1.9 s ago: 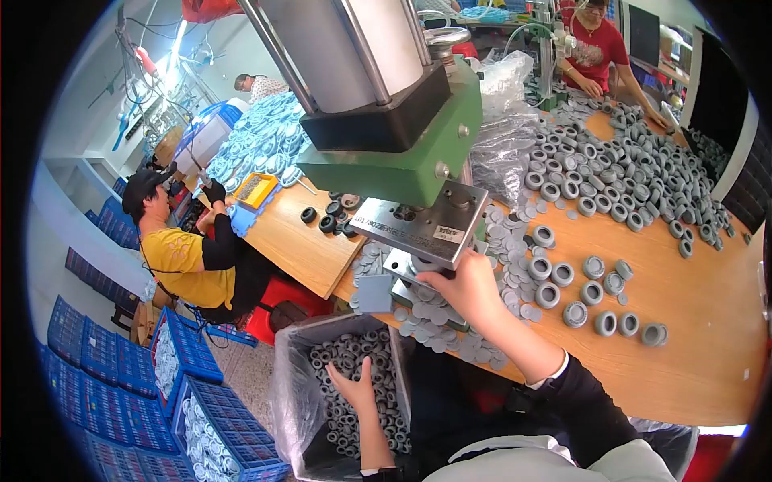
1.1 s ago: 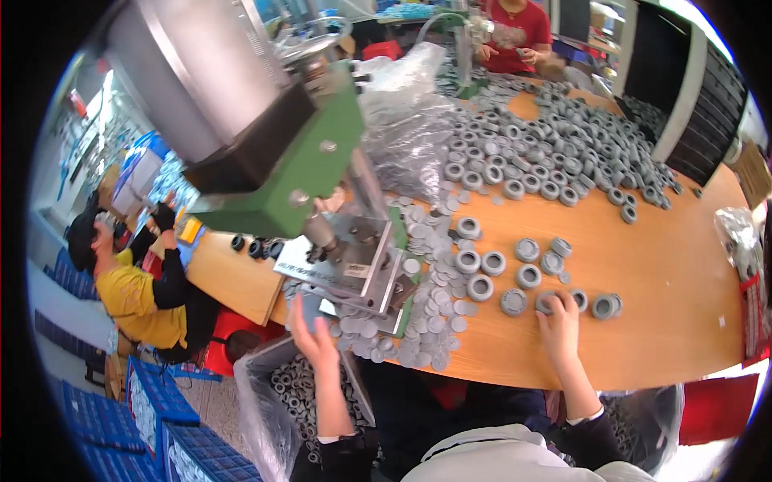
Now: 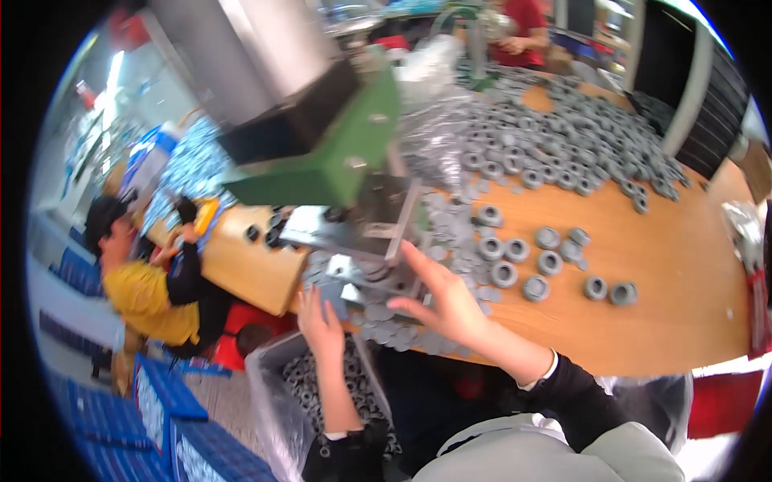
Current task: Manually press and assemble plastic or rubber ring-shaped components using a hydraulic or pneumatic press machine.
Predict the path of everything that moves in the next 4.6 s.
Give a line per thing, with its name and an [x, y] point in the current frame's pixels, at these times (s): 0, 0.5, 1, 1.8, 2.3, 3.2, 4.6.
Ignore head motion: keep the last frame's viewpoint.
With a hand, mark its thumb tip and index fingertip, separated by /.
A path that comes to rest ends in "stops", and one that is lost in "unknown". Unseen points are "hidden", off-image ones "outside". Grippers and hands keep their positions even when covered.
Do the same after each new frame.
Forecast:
gray plastic ring: [375, 271] [365, 270] [355, 268] hidden hidden hidden hidden
gray plastic ring: [595, 288] [591, 295] [505, 300] [371, 271] [371, 271] [371, 271] [313, 358]
gray plastic ring: [536, 288] [536, 288] [536, 288] [536, 288] [541, 297] [517, 299] [369, 273]
left hand: [325, 304]/[317, 289] [319, 301]/[307, 288] [375, 251]/[351, 243] [327, 299]/[318, 288] [340, 301]/[320, 285] [330, 285]/[341, 283] [319, 345]/[299, 337]
right hand: [397, 305]/[404, 260] [581, 303]/[594, 283] [494, 319]/[513, 278] [392, 308]/[405, 254] [531, 310]/[545, 285] [512, 319]/[524, 281] [367, 287]/[377, 260]

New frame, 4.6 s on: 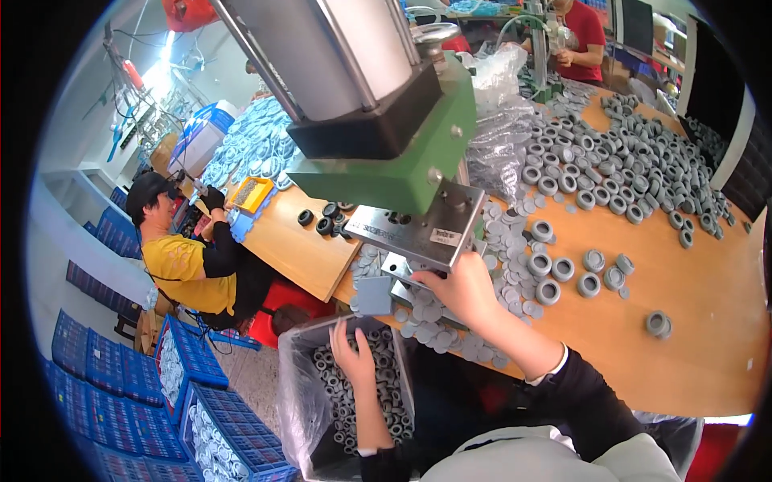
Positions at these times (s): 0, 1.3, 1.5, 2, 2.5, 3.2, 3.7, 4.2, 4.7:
gray plastic ring: [425, 270] [412, 284] [360, 356] hidden hidden hidden hidden hidden hidden
gray plastic ring: [548, 292] [477, 278] [431, 268] [419, 275] hidden hidden hidden hidden hidden
gray plastic ring: [562, 269] [562, 269] [562, 269] [565, 268] [569, 278] [427, 265] [430, 262] [432, 260] [379, 343]
gray plastic ring: [589, 284] [589, 284] [589, 284] [589, 284] [589, 284] [589, 284] [597, 286] [582, 298] [450, 278]
left hand: [362, 332]/[344, 322] [420, 276]/[400, 265] [368, 344]/[343, 343] [379, 288]/[375, 277] [401, 285]/[370, 261] [365, 352]/[328, 356] [384, 293]/[383, 282] [448, 258]/[418, 238] [396, 331]/[366, 330]
right hand: [421, 283]/[434, 259] [470, 305]/[490, 266] [421, 283]/[438, 256] [539, 283]/[550, 259] [562, 297]/[572, 287] [421, 280]/[432, 248] [572, 305]/[582, 286] [575, 314]/[587, 287] [463, 293]/[469, 260]

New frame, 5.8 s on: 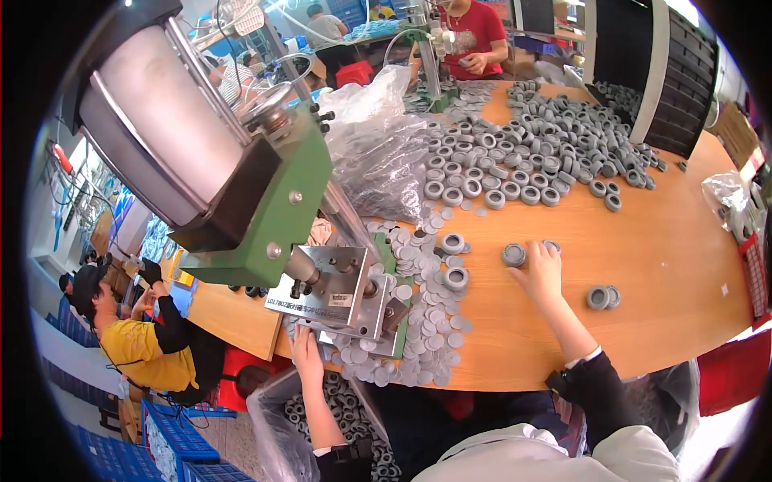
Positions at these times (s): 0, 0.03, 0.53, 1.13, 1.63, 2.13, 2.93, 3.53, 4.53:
gray plastic ring: hidden hidden [322, 317] [298, 394] hidden hidden hidden hidden hidden
gray plastic ring: [514, 254] [512, 255] [449, 296] [340, 312] [342, 293] [345, 273] [317, 427] hidden hidden
gray plastic ring: [456, 278] [456, 278] [456, 278] [456, 278] [475, 266] [506, 240] [358, 289] [352, 304] [329, 371]
gray plastic ring: [454, 243] [454, 243] [454, 243] [454, 243] [454, 243] [454, 243] [454, 243] [454, 241] [363, 315]
left hand: [310, 337]/[306, 327] [307, 339]/[303, 328] [345, 300]/[321, 295] [305, 385]/[292, 378] [320, 331]/[314, 320] [359, 270]/[324, 259] [332, 421]/[302, 436] [320, 329]/[315, 319] [336, 358]/[313, 359]
right hand: [515, 275]/[527, 246] [514, 270]/[525, 241] [450, 314]/[455, 279] [347, 321]/[346, 294] [473, 279]/[476, 266] [499, 266]/[497, 237] [345, 318]/[347, 292] [454, 248]/[459, 228] [366, 336]/[367, 297]

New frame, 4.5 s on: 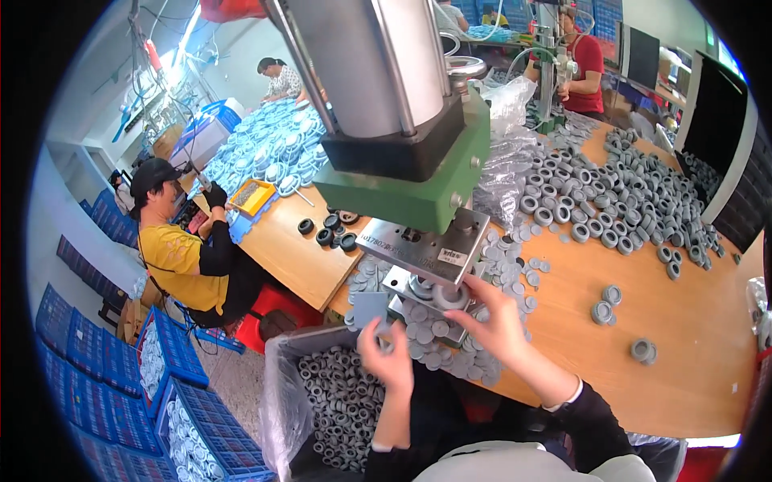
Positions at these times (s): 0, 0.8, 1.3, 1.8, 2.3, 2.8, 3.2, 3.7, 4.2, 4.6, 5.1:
gray plastic ring: [451, 293] [424, 283] [424, 283] [424, 283] [400, 315] [378, 341] [364, 359] hidden hidden hidden hidden
gray plastic ring: [602, 312] [606, 305] [592, 321] [579, 320] [555, 319] [519, 319] [424, 286] [425, 279] [425, 279] [425, 279] [432, 286]
gray plastic ring: [612, 295] [612, 295] [612, 295] [612, 295] [612, 295] [612, 295] [612, 295] [612, 295] [616, 277] [620, 298] [612, 312]
left hand: [399, 327]/[375, 321] [371, 303]/[373, 287] [430, 293]/[394, 264] [375, 295]/[380, 289] [385, 288]/[385, 279] [454, 260]/[432, 242] [380, 354]/[346, 346] [367, 293]/[368, 283] [389, 285]/[388, 279] [400, 284]/[390, 263] [459, 285]/[436, 260]
right hand: [450, 313]/[465, 276] [585, 326]/[599, 305] [583, 338]/[594, 311] [573, 338]/[586, 309] [553, 336]/[564, 308] [517, 342]/[533, 304] [428, 301]/[440, 279] [545, 298]/[565, 273] [608, 282]/[617, 262] [614, 308]/[624, 286] [610, 320]/[620, 293]

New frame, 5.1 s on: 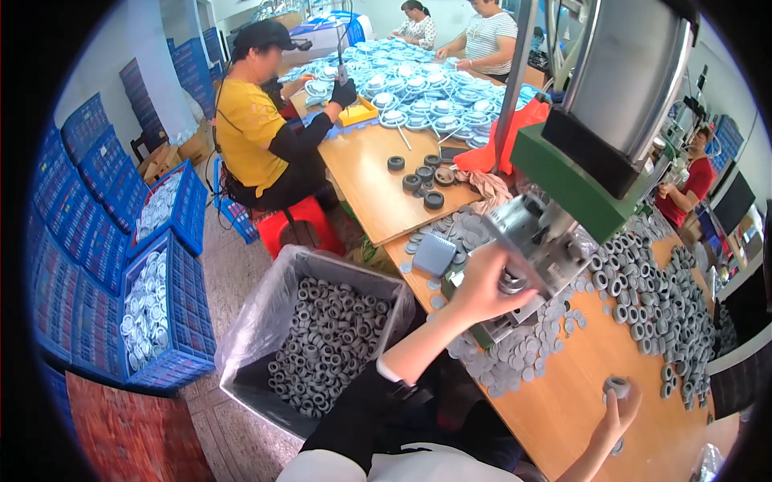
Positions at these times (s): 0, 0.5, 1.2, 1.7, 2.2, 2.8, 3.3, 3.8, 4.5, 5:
gray plastic ring: [511, 282] [448, 298] hidden hidden hidden hidden hidden hidden hidden hidden
gray plastic ring: [616, 388] [532, 297] [506, 277] [513, 281] [510, 276] [505, 270] [344, 315] hidden hidden hidden
gray plastic ring: [617, 435] [617, 435] [617, 435] [617, 435] [601, 436] [565, 367] [478, 273] [477, 279] [471, 280] [465, 281]
gray plastic ring: [622, 441] [622, 441] [622, 441] [622, 441] [622, 441] [622, 441] [622, 441] [622, 441] [625, 421] [560, 329]
left hand: [527, 294]/[521, 262] [461, 297]/[446, 278] [432, 247]/[430, 236] [434, 257]/[437, 244] [423, 248]/[424, 235] [506, 267]/[498, 247] [351, 314]/[331, 306] [443, 258]/[446, 245] [496, 277]/[493, 242] [486, 281]/[473, 263]
right hand: [612, 393]/[629, 377] [524, 317]/[550, 297] [505, 283]/[519, 274] [523, 332]/[558, 301] [597, 436]/[614, 433] [556, 374]/[583, 349] [491, 277]/[512, 261] [601, 414]/[626, 411] [612, 428]/[623, 423] [523, 343]/[556, 319]

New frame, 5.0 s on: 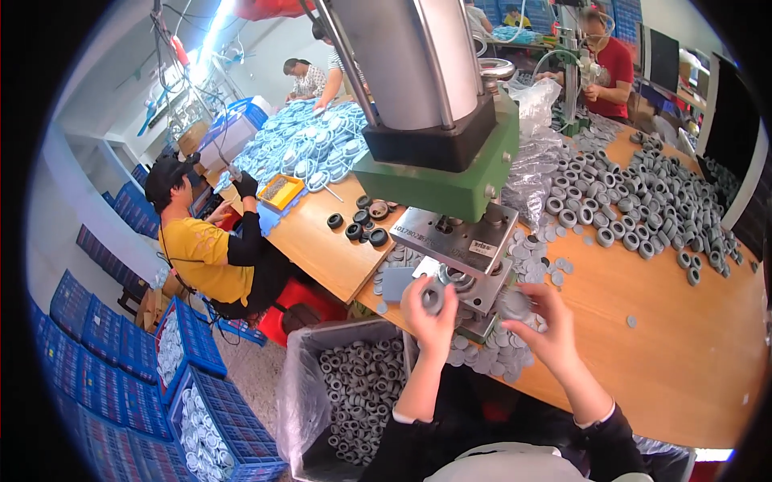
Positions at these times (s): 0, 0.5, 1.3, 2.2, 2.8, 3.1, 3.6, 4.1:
gray plastic ring: [432, 296] [362, 387] hidden hidden hidden hidden hidden hidden
gray plastic ring: [516, 305] [457, 275] hidden hidden hidden hidden hidden hidden
left hand: [449, 288]/[428, 278] [372, 383]/[361, 380] [394, 270]/[389, 256] [379, 224]/[376, 210] [398, 275]/[394, 261] [408, 262]/[399, 251] [445, 243]/[419, 225] [443, 302]/[420, 279]
right hand: [505, 327]/[527, 288] [449, 291]/[457, 267] unknown

